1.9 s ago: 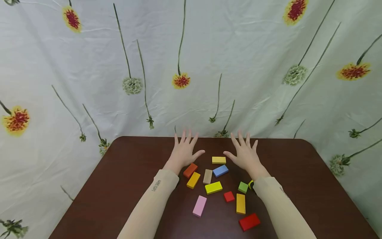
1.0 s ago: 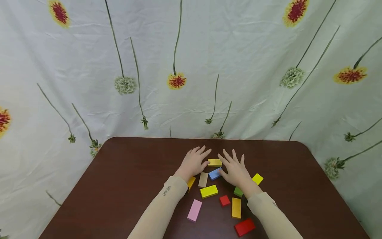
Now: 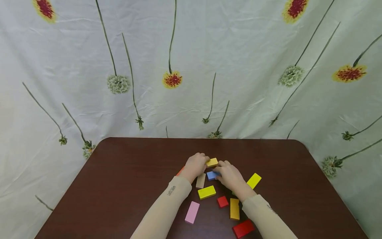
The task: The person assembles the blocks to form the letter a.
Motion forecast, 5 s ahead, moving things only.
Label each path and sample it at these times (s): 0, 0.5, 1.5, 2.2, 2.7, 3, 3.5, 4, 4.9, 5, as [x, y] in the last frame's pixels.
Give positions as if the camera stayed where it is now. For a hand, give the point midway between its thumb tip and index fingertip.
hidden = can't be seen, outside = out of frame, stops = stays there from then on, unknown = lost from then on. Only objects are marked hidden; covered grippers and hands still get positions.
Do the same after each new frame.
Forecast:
pale yellow block: [211, 163] [206, 163] [202, 162] stops
blue block: [213, 175] [219, 170] [214, 162] stops
right hand: [207, 174] [213, 171] [209, 164] [208, 163] [208, 162] [207, 161] [209, 159] [239, 165] [246, 176] [244, 175]

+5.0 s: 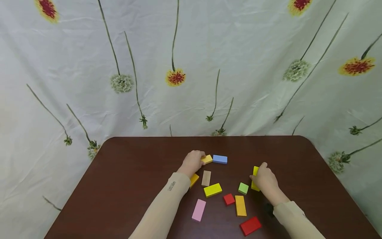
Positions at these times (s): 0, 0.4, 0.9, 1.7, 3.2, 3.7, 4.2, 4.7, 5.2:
long yellow block: [255, 179] [251, 171] [239, 167] [232, 165] [232, 170] stops
left hand: [198, 159] [198, 160] [198, 159] [198, 159] [197, 159] [197, 160] [200, 161] [209, 160] [209, 159]
right hand: [250, 172] [243, 170] [231, 165] [224, 164] [226, 171] stops

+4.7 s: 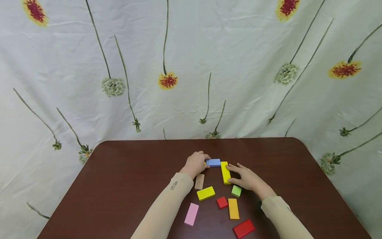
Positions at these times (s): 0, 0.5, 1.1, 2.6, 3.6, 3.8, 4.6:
bright yellow block: [206, 193] [206, 193] [206, 193] [211, 193] [220, 188] stops
left hand: [203, 163] [202, 162] [191, 156] [204, 192] [213, 188] stops

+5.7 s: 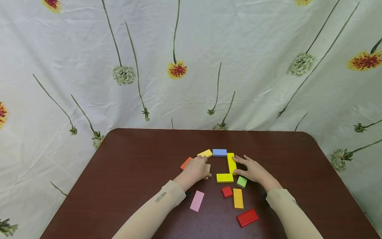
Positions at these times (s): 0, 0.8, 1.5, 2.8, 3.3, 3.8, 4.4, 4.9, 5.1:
left hand: [201, 168] [200, 173] [203, 177] [213, 179] stops

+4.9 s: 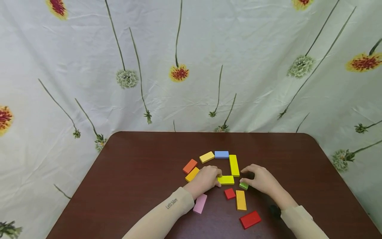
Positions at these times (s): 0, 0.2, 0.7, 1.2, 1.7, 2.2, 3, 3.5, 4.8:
small green block: [244, 185] [245, 183] [242, 184] [239, 182] stops
right hand: [233, 177] [234, 184] [234, 186] [231, 185] [231, 183] [231, 181] [230, 174] [229, 174] unknown

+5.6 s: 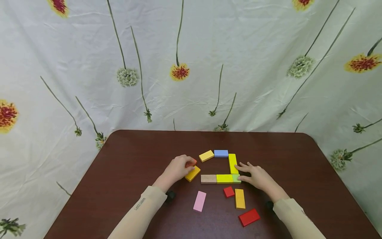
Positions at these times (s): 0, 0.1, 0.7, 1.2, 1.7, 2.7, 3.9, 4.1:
orange-yellow block: [193, 174] [193, 174] [193, 174] [192, 184] [194, 191] stops
left hand: [188, 167] [187, 169] [185, 175] [187, 183] [188, 191] stops

